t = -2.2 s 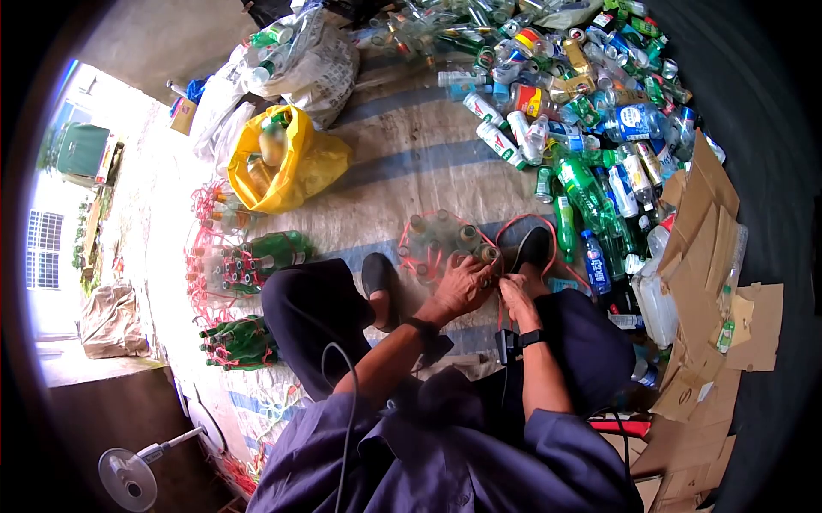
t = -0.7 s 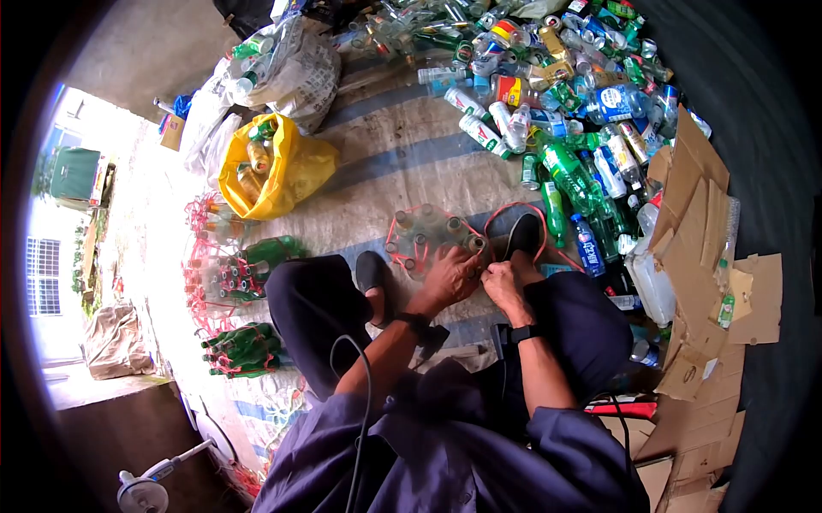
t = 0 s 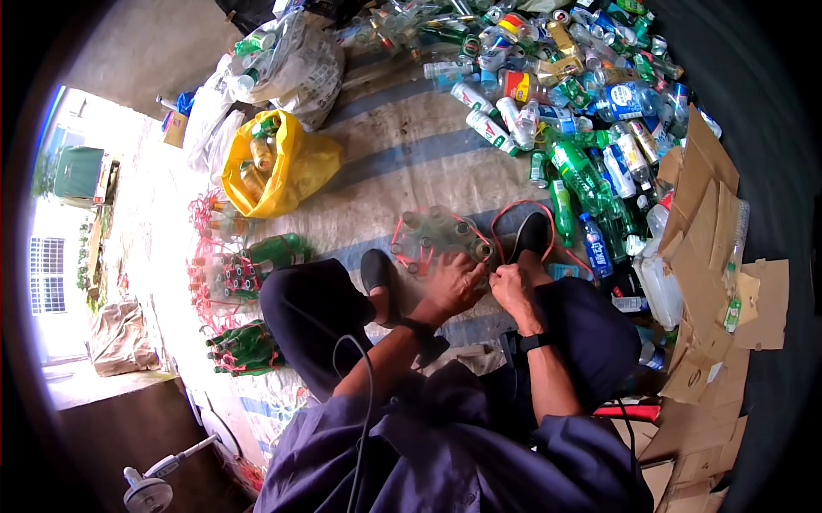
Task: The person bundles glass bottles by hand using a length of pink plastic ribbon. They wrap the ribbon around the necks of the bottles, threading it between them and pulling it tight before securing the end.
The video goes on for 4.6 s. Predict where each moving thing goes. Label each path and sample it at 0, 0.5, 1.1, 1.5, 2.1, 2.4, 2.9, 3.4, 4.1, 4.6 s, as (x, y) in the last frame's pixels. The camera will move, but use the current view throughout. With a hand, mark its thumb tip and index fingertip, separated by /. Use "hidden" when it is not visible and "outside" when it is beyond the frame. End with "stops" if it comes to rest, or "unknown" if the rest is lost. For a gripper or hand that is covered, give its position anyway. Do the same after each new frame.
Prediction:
pink plastic ribbon: (496, 254) (475, 285) (468, 301) (467, 305) (469, 304) stops
bundle of clear glass bottles: (439, 244) (428, 255) (426, 266) (425, 269) (425, 271) stops
left hand: (480, 279)/(484, 263) (455, 295)/(467, 285) (448, 318)/(451, 315) (451, 319)/(455, 315) (451, 320)/(462, 314) (449, 316)/(450, 303) (450, 313)/(453, 289) (453, 312)/(462, 295) (449, 316)/(457, 282) (441, 303)/(436, 277)
right hand: (492, 270)/(498, 276) (470, 298)/(479, 305) (464, 317)/(470, 319) (469, 316)/(474, 316) (474, 313)/(478, 313) (473, 313)/(479, 313) (473, 310)/(481, 311) (472, 310)/(480, 312) (479, 310)/(485, 311) (479, 311)/(485, 312)

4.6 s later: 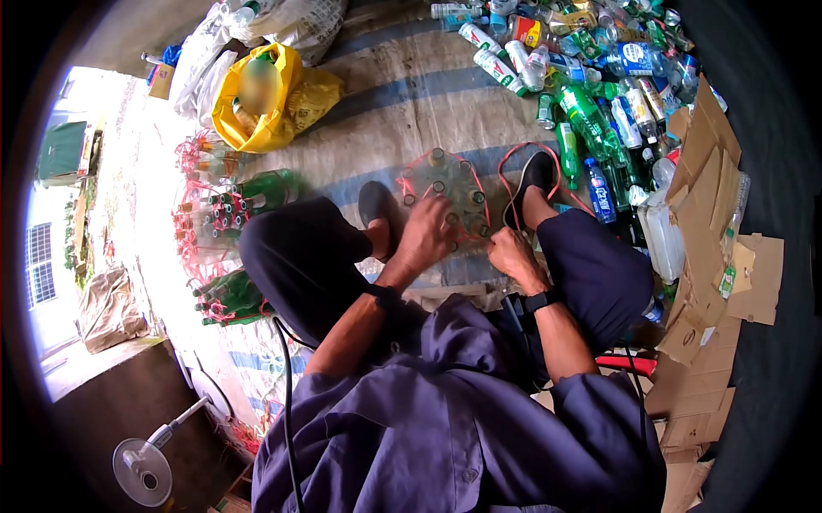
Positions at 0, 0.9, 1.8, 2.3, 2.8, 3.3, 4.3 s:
pink plastic ribbon: (488, 228) (487, 211) (483, 208) (486, 203) (480, 212) stops
left hand: (455, 226)/(451, 198) (464, 233)/(465, 216) (474, 223)/(481, 217) (481, 219)/(479, 211) (466, 217)/(458, 213) (462, 222)/(449, 211) (445, 208)/(443, 203)
right hand: (491, 241)/(496, 242) (493, 200)/(497, 203) (482, 213)/(487, 218) (484, 209)/(485, 208) (483, 209)/(488, 210) (484, 212)/(488, 211) (491, 206)/(502, 215)

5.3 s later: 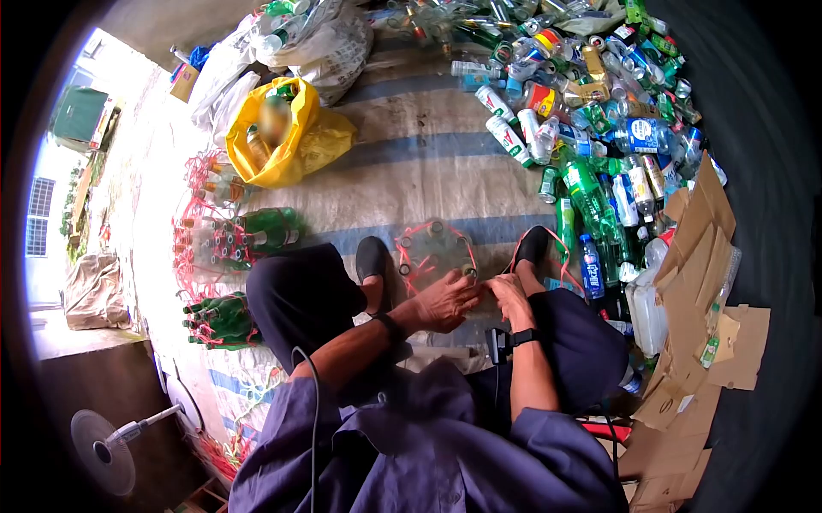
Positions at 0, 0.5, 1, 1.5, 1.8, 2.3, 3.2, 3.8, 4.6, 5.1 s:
pink plastic ribbon: (484, 282) (486, 279) (486, 277) (460, 267) (459, 265) (470, 259) (469, 255) (467, 263) (458, 263) (459, 262)
left hand: (461, 313)/(477, 295) (458, 310)/(469, 298) (447, 311)/(468, 294) (452, 312)/(464, 297) (451, 311)/(464, 296) (451, 310)/(467, 293) (464, 291)/(460, 287) (461, 284)/(464, 282) (428, 255)/(426, 253) (427, 249)/(427, 247)
right hand: (485, 279)/(490, 288) (491, 272)/(492, 278) (495, 265)/(500, 268) (458, 268)/(466, 269) (454, 257)/(461, 256) (470, 251)/(475, 252) (468, 249)/(475, 252) (460, 251)/(473, 255) (475, 251)/(477, 251) (473, 250)/(475, 252)

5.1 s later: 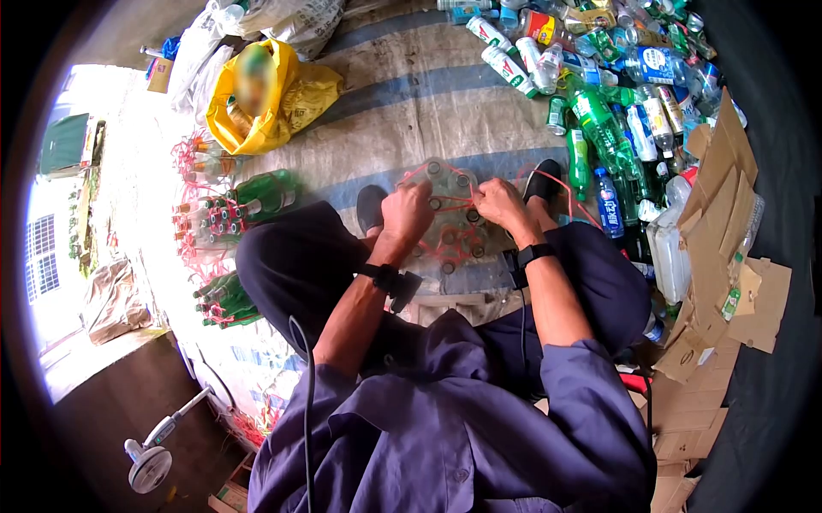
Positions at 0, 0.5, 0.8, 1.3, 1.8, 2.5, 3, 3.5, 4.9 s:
pink plastic ribbon: (462, 204) (478, 202) (483, 197) (491, 196) (490, 196) (452, 186) (448, 175) (452, 174) (450, 186)
left hand: (425, 194)/(425, 192) (461, 222)/(464, 201) (470, 230)/(482, 202) (466, 225)/(471, 204) (467, 232)/(466, 206) (463, 231)/(463, 200) (462, 220)/(456, 192) (462, 215)/(458, 196) (438, 209)/(433, 209)
right hand: (477, 190)/(480, 192) (483, 189)/(491, 194) (484, 189)/(491, 194) (499, 179)/(499, 181) (488, 183)/(499, 183) (449, 168)/(455, 165) (446, 156)/(454, 152) (450, 165)/(466, 158) (450, 162)/(465, 167)

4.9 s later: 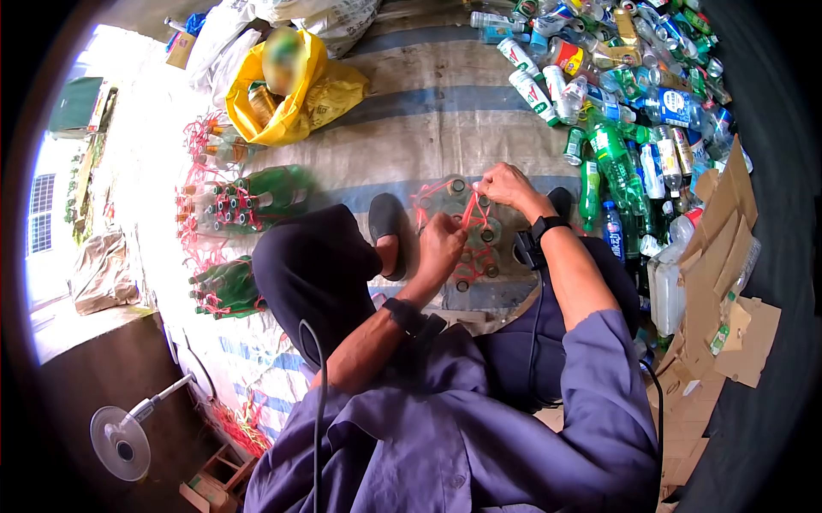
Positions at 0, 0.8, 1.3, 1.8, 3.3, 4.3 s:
pink plastic ribbon: (473, 205) (473, 202) (477, 199) (481, 199) (503, 214) (464, 224)
bundle of clear glass bottles: (457, 230) (457, 230) (455, 231) (453, 230) (454, 238) (438, 243)
left hand: (461, 227)/(455, 227) (447, 219)/(445, 219) (468, 253)/(460, 233) (467, 278)/(487, 258) (482, 263)/(493, 218) (479, 270)/(483, 228)
right hand: (475, 182)/(488, 188) (480, 182)/(485, 186) (485, 172)/(488, 175) (490, 179)/(491, 182) (509, 191)/(513, 197) (472, 209)/(474, 199)

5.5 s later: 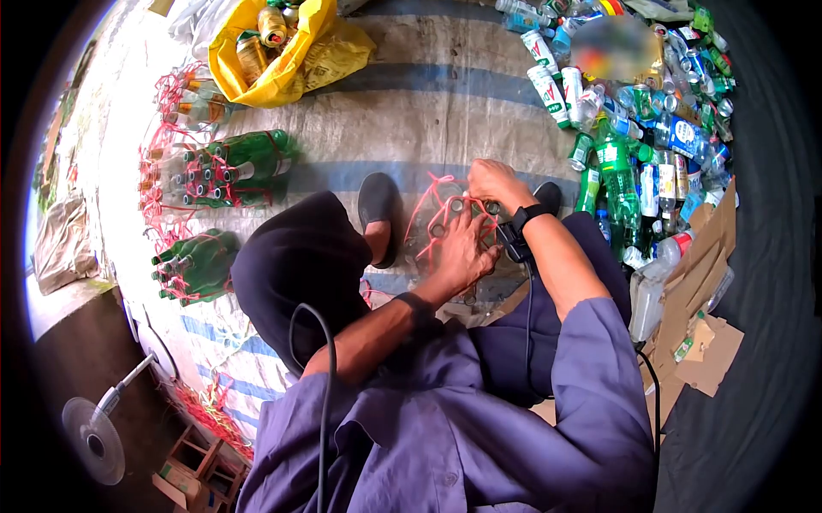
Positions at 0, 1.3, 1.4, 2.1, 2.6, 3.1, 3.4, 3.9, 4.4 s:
pink plastic ribbon: (473, 205) (480, 209) (484, 212) (498, 205) (485, 217) (485, 212) (491, 215) (492, 207) (492, 201)
left hand: (495, 246)/(483, 212) (492, 246)/(487, 241) (495, 250)/(486, 243) (484, 232)/(480, 241) (484, 255)/(483, 260) (473, 255)/(477, 251) (479, 257)/(484, 250) (470, 256)/(473, 245) (486, 247)/(476, 233)
right hand: (470, 187)/(479, 180) (482, 190)/(499, 191) (483, 192)/(501, 192) (562, 213)/(560, 220) (518, 184)/(522, 184) (505, 183)/(510, 186) (509, 178)/(511, 188) (507, 166)/(502, 164) (514, 154)/(508, 155)

